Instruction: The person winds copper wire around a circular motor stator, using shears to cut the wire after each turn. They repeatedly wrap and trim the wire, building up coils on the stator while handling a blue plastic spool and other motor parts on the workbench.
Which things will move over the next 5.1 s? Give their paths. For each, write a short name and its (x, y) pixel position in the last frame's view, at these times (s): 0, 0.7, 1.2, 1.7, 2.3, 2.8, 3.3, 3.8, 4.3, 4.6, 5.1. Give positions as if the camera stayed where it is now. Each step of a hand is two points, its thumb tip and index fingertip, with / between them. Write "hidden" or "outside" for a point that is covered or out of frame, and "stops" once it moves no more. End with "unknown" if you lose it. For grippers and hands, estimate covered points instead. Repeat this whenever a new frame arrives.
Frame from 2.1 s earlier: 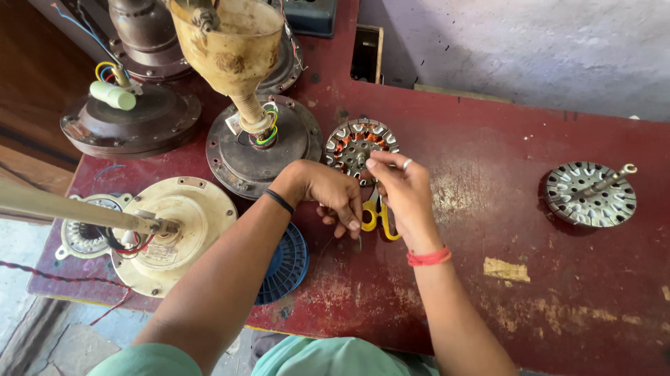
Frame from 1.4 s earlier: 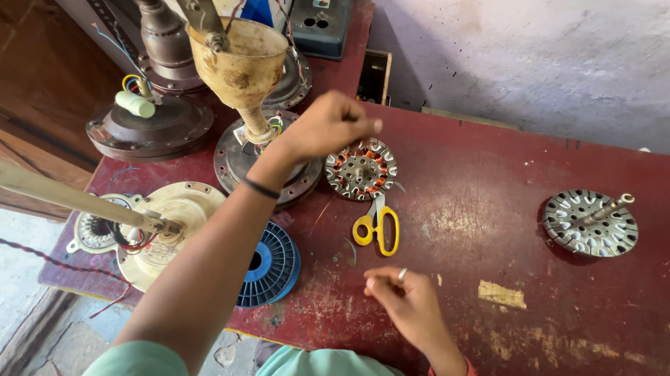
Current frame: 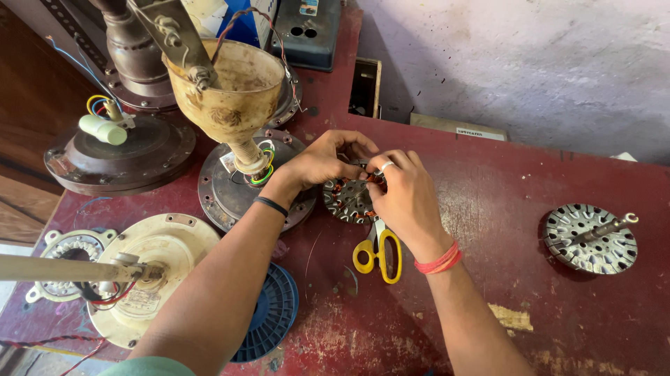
left hand: (360, 178)/(375, 154) (361, 174)/(369, 159) (360, 173)/(365, 162) (363, 176)/(361, 163) (362, 175)/(363, 163) (362, 175)/(367, 165) (364, 155)/(364, 165) (362, 148)/(361, 164) (352, 131)/(361, 153) (339, 119)/(357, 142) (367, 168)/(370, 166)
right hand: (371, 185)/(373, 172) (373, 185)/(376, 170) (375, 183)/(380, 163) (370, 175)/(373, 140) (370, 176)/(378, 145) (371, 185)/(376, 185) (373, 179)/(375, 185) (361, 180)/(359, 184) (361, 142)/(360, 144) (339, 138)/(340, 144) (322, 315)/(328, 318)

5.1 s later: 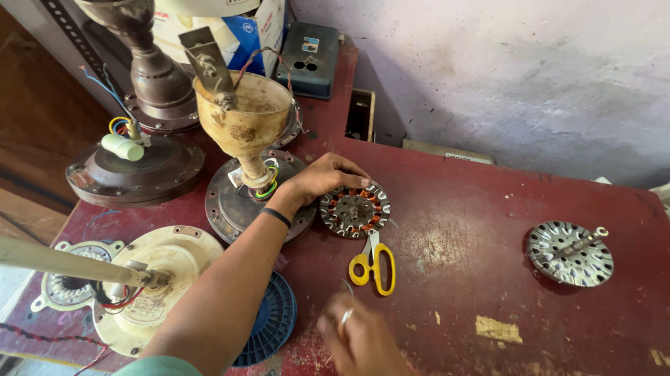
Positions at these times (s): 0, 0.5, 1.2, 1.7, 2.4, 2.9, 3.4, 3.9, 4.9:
blue plastic wire spool: (252, 317) (252, 317) (252, 317) (252, 317) (252, 317) (252, 317) (252, 317) (252, 317) (258, 336)
thin copper wire: hidden hidden hidden hidden (311, 247) (323, 259) hidden hidden hidden
left hand: (366, 183)/(368, 182) (363, 186)/(367, 180) (359, 191)/(364, 181) (356, 190)/(365, 181) (363, 174)/(367, 178) (361, 161)/(368, 177) (347, 142)/(361, 168) (371, 163)/(362, 168) (267, 329)/(275, 293)
right hand: (325, 321)/(330, 325) (361, 208)/(368, 211) outside (346, 214)/(344, 213) (357, 196)/(368, 205) (383, 173)/(380, 175) (317, 206)/(318, 213) outside/(341, 367) (328, 314)/(325, 319)

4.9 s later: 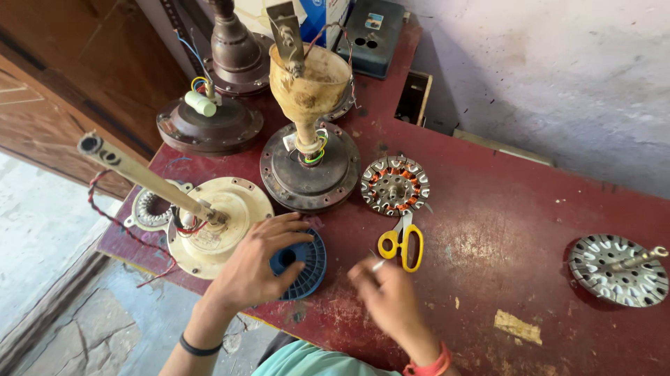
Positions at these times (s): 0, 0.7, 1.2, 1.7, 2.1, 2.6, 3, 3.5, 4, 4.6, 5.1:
blue plastic wire spool: (291, 262) (263, 246) (263, 246) (263, 246) (263, 246) (263, 246) (294, 222) (289, 224) (289, 224) (284, 223) (285, 249)
thin copper wire: hidden (356, 222) (318, 236) (275, 252) (318, 253) (370, 254) (348, 226) (290, 267) (280, 263) (362, 228) (428, 199)
left hand: (298, 267)/(310, 238) (309, 186)/(312, 187) (284, 179)/(290, 183) (267, 246)/(259, 250) (291, 310)/(286, 301) (350, 256)/(365, 257) (324, 188)/(334, 187) (263, 209)/(269, 207) (245, 232)/(248, 232) (318, 229)/(322, 208) (336, 267)/(320, 256)
right hand: (354, 271)/(351, 276) (409, 258)/(400, 264) (306, 288)/(308, 259) (287, 285)/(283, 273) (287, 306)/(290, 302) (376, 268)/(381, 257) (354, 262)/(359, 250) (300, 278)/(304, 271) (304, 276)/(305, 268) (376, 236)/(377, 234) (421, 217)/(422, 208)

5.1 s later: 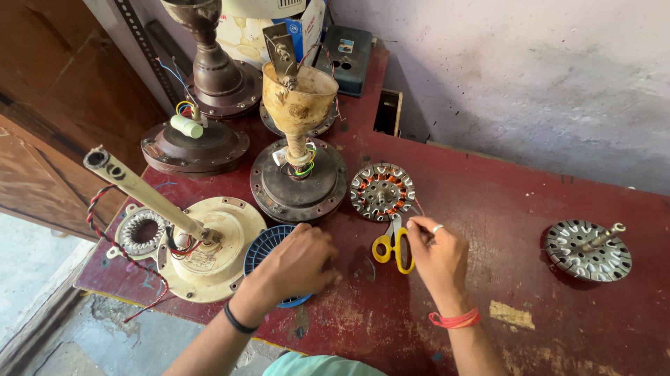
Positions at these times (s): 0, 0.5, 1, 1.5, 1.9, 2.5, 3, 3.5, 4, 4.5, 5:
left hand: (341, 280)/(323, 272) (406, 163)/(402, 151) (394, 173)/(398, 163) (396, 175)/(400, 162) (395, 177)/(397, 167) (398, 180)/(396, 167) (386, 178)/(391, 166) (381, 177)/(389, 163) stops
right hand: (413, 224)/(413, 217) (440, 203)/(445, 197) (456, 192)/(459, 197) (455, 196)/(460, 201) (455, 199)/(462, 205) (452, 199)/(459, 206) (457, 188)/(455, 199) (393, 179)/(401, 157) (397, 177)/(406, 159) (397, 177)/(406, 161) (398, 182)/(406, 175)

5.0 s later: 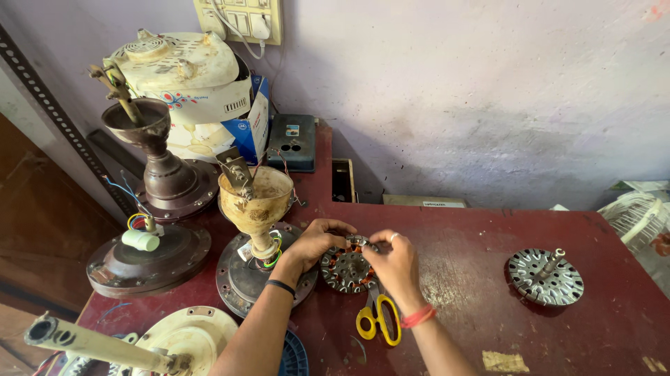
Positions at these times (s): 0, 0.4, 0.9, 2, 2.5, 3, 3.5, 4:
thin copper wire: hidden hidden (332, 319) (352, 297) (342, 328) (346, 327) (349, 323) (352, 320)
left hand: (346, 246)/(355, 234) (342, 239)/(354, 232) (346, 232)/(350, 234) (353, 327)/(352, 329) (355, 266)/(358, 270) (352, 315)/(353, 314) (355, 281)/(354, 285) (346, 289)/(351, 289)
right hand: (364, 250)/(370, 241) (366, 225)/(368, 228) (342, 267)/(342, 266) (359, 260)/(355, 260) outside/(342, 371) (362, 263)/(358, 260) (368, 318)/(363, 324) (363, 358)/(357, 354)

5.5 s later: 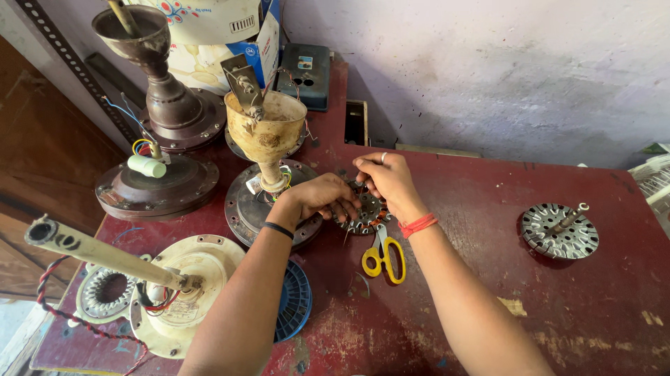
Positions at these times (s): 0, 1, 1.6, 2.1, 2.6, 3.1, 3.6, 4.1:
thin copper wire: (348, 232) (364, 234) (351, 275) (353, 266) (355, 255) (358, 242) hidden hidden
left hand: (352, 196)/(356, 206) (362, 236)/(365, 232) (359, 214)/(366, 217) (368, 209)/(352, 221) (362, 182)/(339, 195) (348, 259)/(357, 256) (242, 268)/(253, 267) (238, 326)/(238, 295)
right hand: (360, 162)/(358, 165) (376, 192)/(374, 196) (351, 311)/(346, 309) (331, 326)/(331, 316) (345, 366)/(346, 362) (367, 241)/(363, 246) (302, 348)/(302, 324) (315, 316)/(320, 311)

